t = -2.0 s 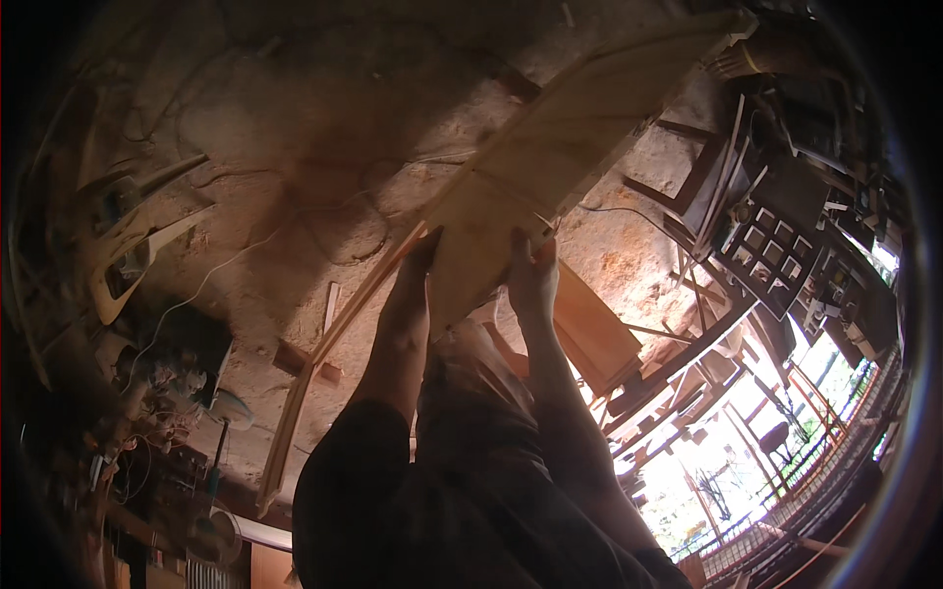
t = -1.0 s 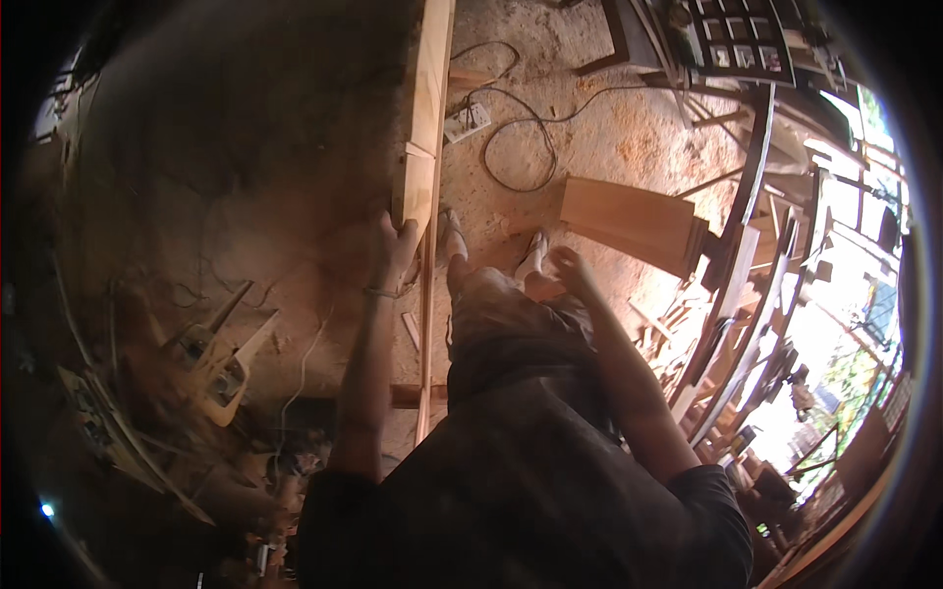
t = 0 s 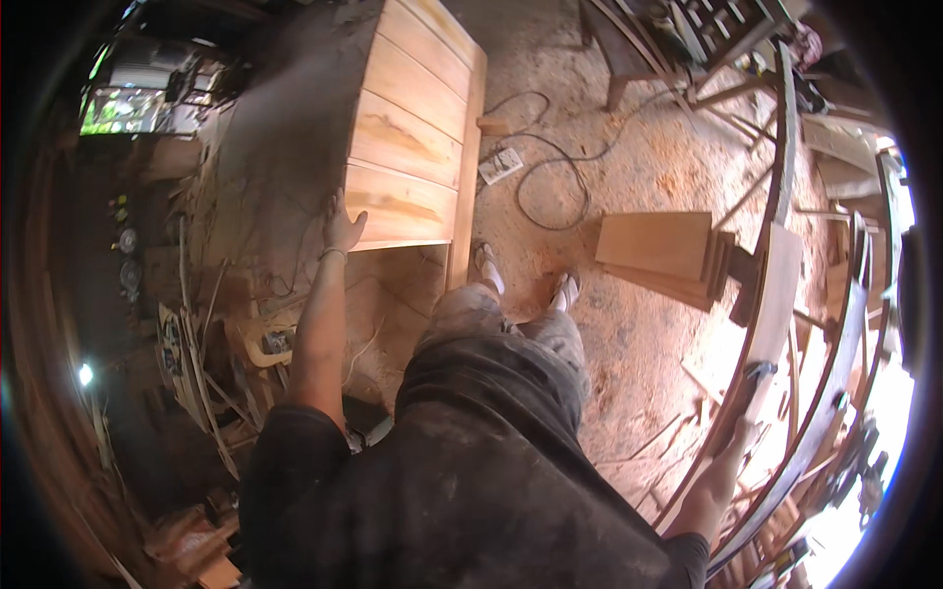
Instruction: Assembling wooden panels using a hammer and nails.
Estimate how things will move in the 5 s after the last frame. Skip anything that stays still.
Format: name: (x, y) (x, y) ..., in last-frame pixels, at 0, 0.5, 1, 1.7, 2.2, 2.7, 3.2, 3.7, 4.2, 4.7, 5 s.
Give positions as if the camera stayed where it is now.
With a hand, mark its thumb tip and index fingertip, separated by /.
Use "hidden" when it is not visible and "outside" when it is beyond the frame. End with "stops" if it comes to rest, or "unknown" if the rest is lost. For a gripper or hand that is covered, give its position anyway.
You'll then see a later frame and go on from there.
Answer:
claw hammer with reddish handle: (750, 395) (744, 383) (616, 317) (398, 262) (396, 263) (402, 261) (362, 159) (372, 161) (370, 173) (397, 175) (516, 286)
left hand: (363, 212)/(334, 189) (348, 234)/(324, 213) (367, 188)/(346, 170) (383, 173)/(382, 170) (381, 170)/(381, 153) (384, 169)/(385, 155) (389, 169)/(392, 160) (396, 168)/(397, 168) (389, 166)/(386, 168) (388, 161)/(391, 163) (377, 146)/(387, 152)
right hand: (748, 392)/(757, 405) (730, 389)/(732, 394) (613, 338)/(616, 343) (414, 281)/(416, 275) (419, 274)/(420, 268) (421, 275)/(432, 272) (369, 179)/(391, 182) (380, 183)/(402, 189) (380, 193)/(397, 198) (399, 208)/(416, 216) (512, 305)/(527, 315)

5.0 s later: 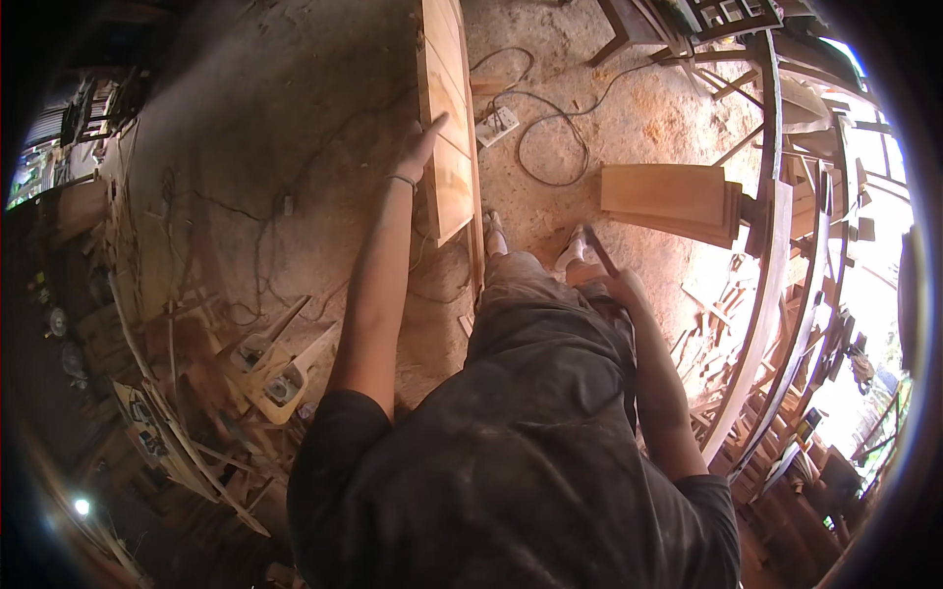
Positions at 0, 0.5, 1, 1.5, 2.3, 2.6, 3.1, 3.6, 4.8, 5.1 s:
claw hammer with reddish handle: (603, 256) (642, 341) (709, 327) (762, 315) stops
plain light wooden board: (663, 194) (663, 194) (663, 194) (663, 194) (652, 184) (642, 182) (684, 267) (694, 274) (607, 292) (554, 281)
left hand: (436, 113)/(427, 120) (426, 126)/(410, 137) (468, 257)/(432, 249) (571, 300)/(558, 300) (541, 398)/(531, 392) (526, 406)/(519, 400) (511, 320)/(500, 313) (580, 252)/(601, 245) (588, 294)/(581, 297) (510, 294)/(508, 279)
right hand: (604, 275)/(611, 281) (631, 353)/(630, 362) (695, 344)/(699, 346) (760, 322)/(768, 319) (683, 203)/(682, 207) (663, 207)/(662, 214) (727, 328)/(717, 327) (756, 385)/(750, 368) (674, 359)/(663, 326) (577, 348)/(569, 317)

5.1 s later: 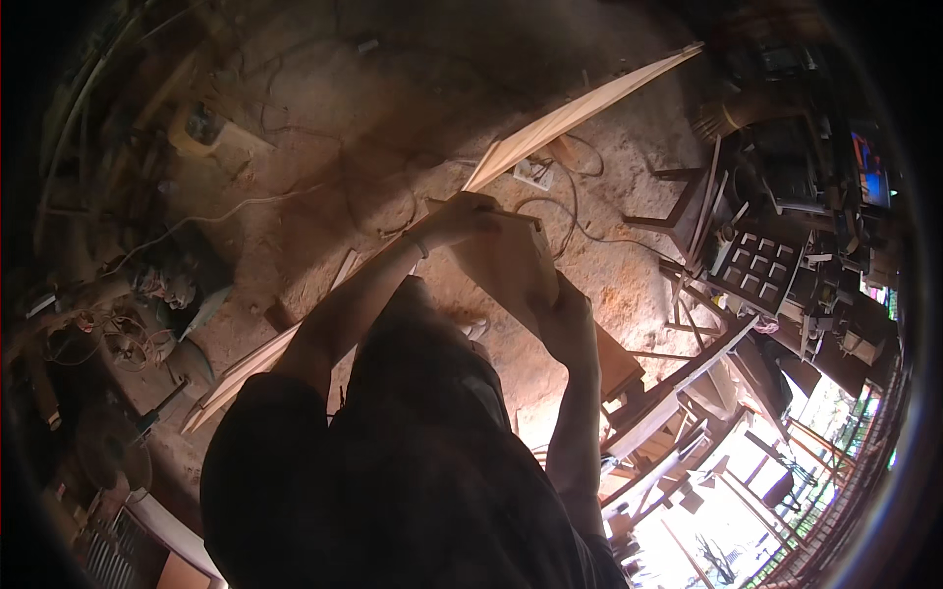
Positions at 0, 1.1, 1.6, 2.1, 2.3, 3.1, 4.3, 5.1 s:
plain light wooden board: (508, 265) (392, 247) (437, 270) (449, 216) (459, 201) (460, 181) (463, 183) (451, 192)
left hand: (491, 227)/(499, 218) (259, 247)/(255, 229) (393, 265)/(375, 255) (412, 216)/(392, 215) (428, 208)/(409, 211) (429, 191)/(410, 196) (442, 190)/(429, 193) (420, 163)/(407, 130)
right hand: (534, 292)/(542, 270) (549, 287)/(545, 283) (504, 397)/(501, 393) (485, 398)/(480, 394) (496, 383)/(492, 380) (479, 386)/(475, 382) (478, 383)/(474, 381) (497, 409)/(493, 407)

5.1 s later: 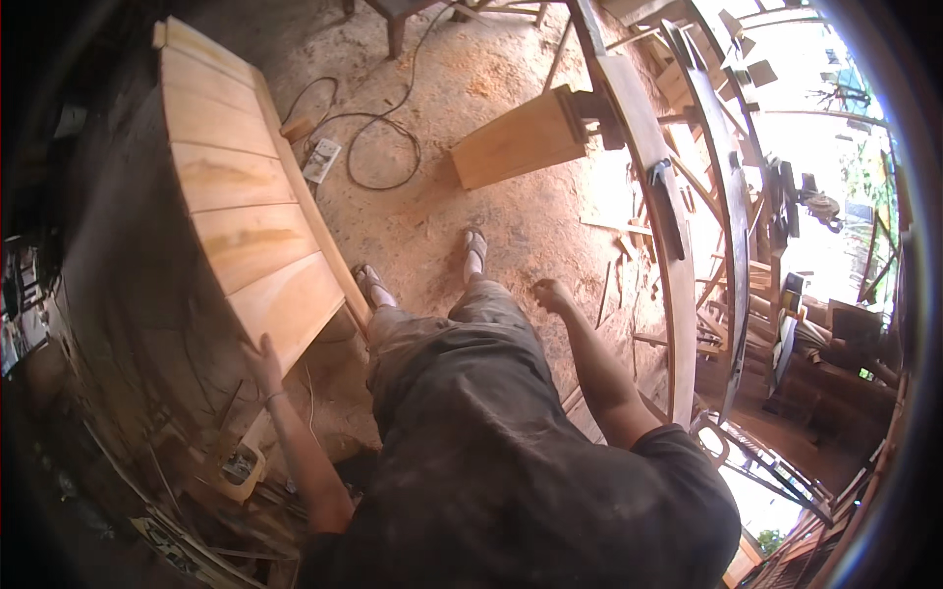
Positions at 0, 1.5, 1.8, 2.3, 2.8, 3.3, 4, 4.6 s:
claw hammer with reddish handle: (666, 209) (386, 331) (347, 323) (347, 335) (383, 324) (576, 210) (666, 209) (666, 209)
left hand: (264, 334)/(239, 338) (235, 293)/(238, 308) (238, 289)/(244, 305) (240, 286)/(245, 305) (243, 282)/(246, 301) (237, 286)/(222, 288) (406, 309)/(393, 305) (433, 381)/(432, 382)
right hand: (538, 286)/(537, 286) (411, 339)/(414, 336) (373, 332)/(376, 330) (376, 343)/(373, 339) (412, 336)/(412, 328) (560, 239)/(572, 227) (637, 197)/(644, 184) (537, 156)/(549, 155)

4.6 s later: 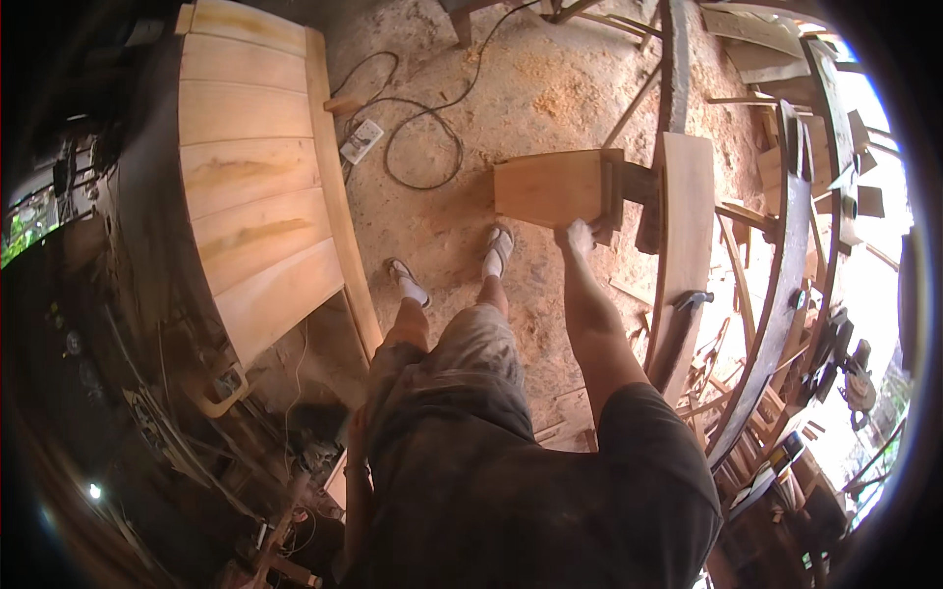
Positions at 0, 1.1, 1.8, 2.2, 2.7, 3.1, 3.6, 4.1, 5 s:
plain light wooden board: (550, 190) (407, 263) (327, 389) (325, 377) (330, 343) (329, 339) (327, 340) (293, 338) (299, 356)
left hand: (364, 410)/(368, 406) (347, 379)/(354, 369) (316, 399)/(325, 387) (313, 393)/(321, 382) (333, 345)/(339, 339) (336, 343)/(341, 335) (333, 348)/(341, 340) (286, 353)/(299, 343) (267, 343)/(263, 344)
right hand: (563, 220)/(580, 221) (409, 283)/(410, 273) (310, 413)/(313, 412) (306, 402)/(308, 400) (285, 366)/(287, 362) (281, 362)/(285, 361) (282, 365)/(285, 365) (274, 382)/(259, 374) (496, 323)/(502, 316)

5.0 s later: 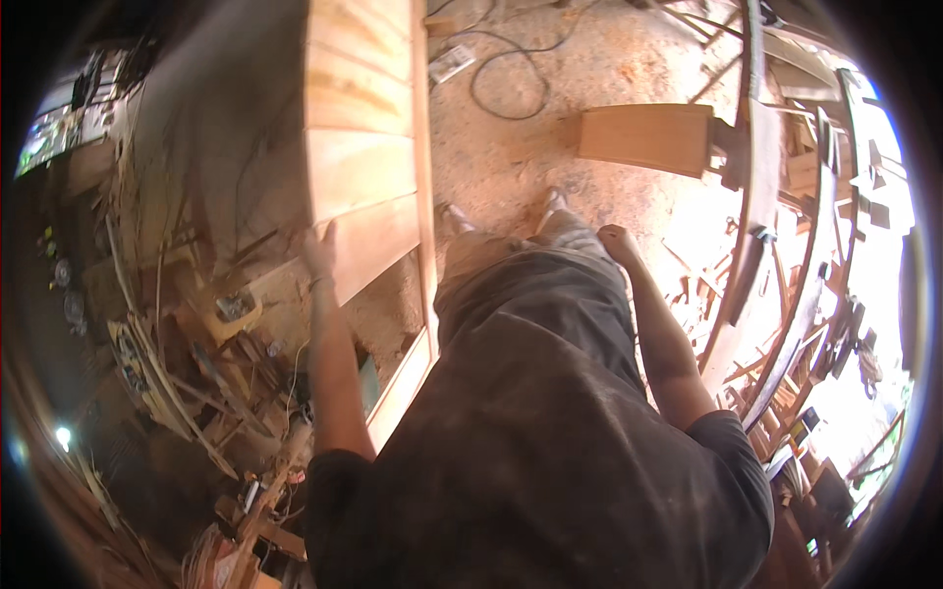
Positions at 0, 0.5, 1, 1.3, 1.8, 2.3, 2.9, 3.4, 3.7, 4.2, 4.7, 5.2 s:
claw hammer with reddish handle: (748, 269) (748, 269) (733, 264) (642, 240) (403, 289) (405, 281) (361, 222) (318, 206) (346, 214) (351, 229) (376, 222) (410, 310)
left hand: (334, 222)/(323, 228) (325, 238)/(293, 224) (321, 252)/(284, 240) (328, 225)/(306, 220) (339, 205)/(329, 217) (344, 205)/(338, 221) (348, 197)/(343, 207) (351, 195)/(346, 201) (350, 196)/(343, 200) (357, 216)/(348, 203) (355, 208)/(347, 202) (348, 215)/(340, 212)
right hand: (602, 231)/(603, 229) (735, 284)/(743, 289) (720, 260)/(718, 265) (631, 254)/(632, 258) (433, 295)/(435, 290) (436, 296)/(435, 288) (400, 268)/(410, 269) (365, 253)/(380, 242) (392, 251)/(402, 241) (395, 267)/(407, 254) (421, 263)/(431, 254) (449, 312)/(449, 303)

